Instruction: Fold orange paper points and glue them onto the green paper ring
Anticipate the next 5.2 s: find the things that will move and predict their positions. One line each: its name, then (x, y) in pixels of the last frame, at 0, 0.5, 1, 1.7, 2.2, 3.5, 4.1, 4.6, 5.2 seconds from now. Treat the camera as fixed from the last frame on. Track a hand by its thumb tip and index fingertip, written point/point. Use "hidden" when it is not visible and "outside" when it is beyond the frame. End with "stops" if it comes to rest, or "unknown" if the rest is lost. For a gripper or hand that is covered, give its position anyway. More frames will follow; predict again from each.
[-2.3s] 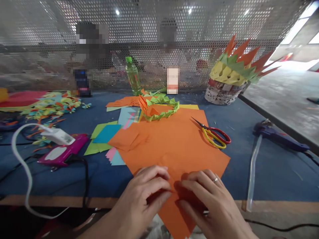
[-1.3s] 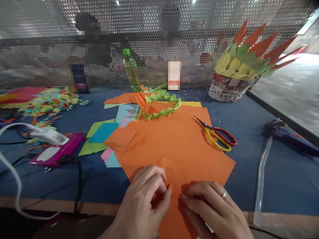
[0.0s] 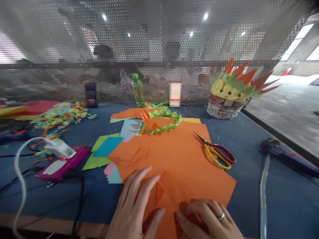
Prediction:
small folded orange paper: (165, 198) (168, 198) (171, 197) (171, 200) (176, 201) (176, 204) (178, 194) (180, 191) (180, 191)

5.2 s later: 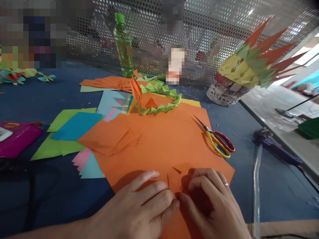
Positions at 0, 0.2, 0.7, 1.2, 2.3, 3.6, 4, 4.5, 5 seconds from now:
small folded orange paper: (179, 183) (179, 184) (180, 184) (182, 184) (177, 197) (176, 201) (176, 197) (177, 197) (171, 192)
left hand: (180, 237)/(185, 202) (180, 234)/(183, 204) (183, 238)/(183, 211) outside/(180, 211) (171, 231)/(180, 211) (170, 199)/(167, 209) (169, 196)/(167, 206) (168, 196)/(167, 207) (164, 193)/(169, 176)
right hand: (184, 193)/(190, 195) (187, 192)/(192, 186) (192, 191)/(192, 186) (203, 191)/(194, 184) (197, 223)/(179, 221) (202, 235)/(180, 225) (201, 234)/(181, 222) outside/(179, 217) (193, 238)/(175, 219)

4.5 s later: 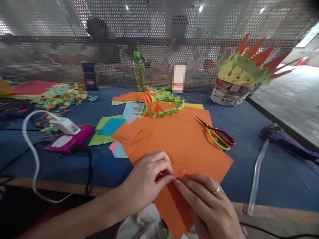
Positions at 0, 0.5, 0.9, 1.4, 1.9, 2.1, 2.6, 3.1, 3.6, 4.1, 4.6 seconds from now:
small folded orange paper: (176, 172) (172, 169) (172, 168) (170, 169) (170, 169) (172, 171) (173, 174) (176, 172) (177, 170) (175, 171) (175, 173)
left hand: (171, 174)/(169, 179) (168, 173)/(171, 158) (167, 171)/(168, 154) (161, 167)/(166, 153) (162, 167)/(163, 149) (159, 170)/(171, 159) (162, 184)/(171, 177) (160, 179)/(176, 180) (161, 182)/(176, 184) (162, 186)/(176, 186) (160, 190)/(177, 187)
right hand: (192, 198)/(177, 184) (187, 198)/(174, 187) (187, 199)/(175, 188) (188, 201)/(175, 188) (192, 199)/(175, 190) (191, 199)/(174, 190) (196, 198)/(180, 193) (198, 198)/(181, 194) (186, 173)/(186, 176) (185, 169)/(187, 175) (185, 169)/(187, 175)

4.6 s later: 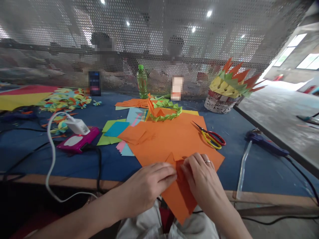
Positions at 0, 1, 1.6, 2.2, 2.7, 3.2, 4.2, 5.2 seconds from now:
left hand: (165, 180)/(179, 178) (162, 189)/(182, 184) (166, 193)/(182, 184) (163, 190)/(183, 184) (166, 190)/(182, 183) (166, 179)/(177, 171) (171, 176)/(175, 171) (171, 177)/(175, 170)
right hand: (185, 165)/(186, 170) (185, 168)/(189, 167) (180, 169)/(188, 164) (190, 165)/(189, 165) (190, 181)/(183, 177) (187, 181)/(178, 176) (182, 177)/(177, 179) (180, 174)/(175, 174)

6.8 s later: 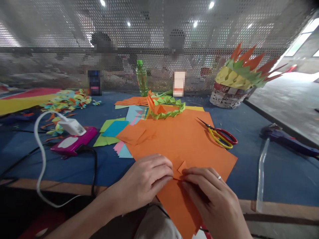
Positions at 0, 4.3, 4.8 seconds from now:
small folded orange paper: (179, 172) (176, 167) (178, 163)
left hand: (171, 176)/(173, 182) (170, 166)/(163, 143) (167, 172)/(175, 164)

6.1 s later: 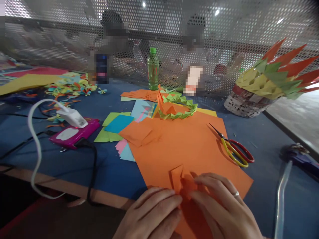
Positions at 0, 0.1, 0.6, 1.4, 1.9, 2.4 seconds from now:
small folded orange paper: (183, 182) (187, 184) stops
left hand: (176, 232)/(182, 216) (176, 233)/(182, 216) (182, 226)/(184, 207) (176, 211)/(180, 210) (175, 213)/(179, 209) (176, 209)/(181, 208)
right hand: (203, 199)/(192, 195) (204, 203)/(194, 201) (202, 201)/(190, 196) (194, 201)/(188, 203) (195, 194)/(192, 199) (194, 193)/(193, 196)

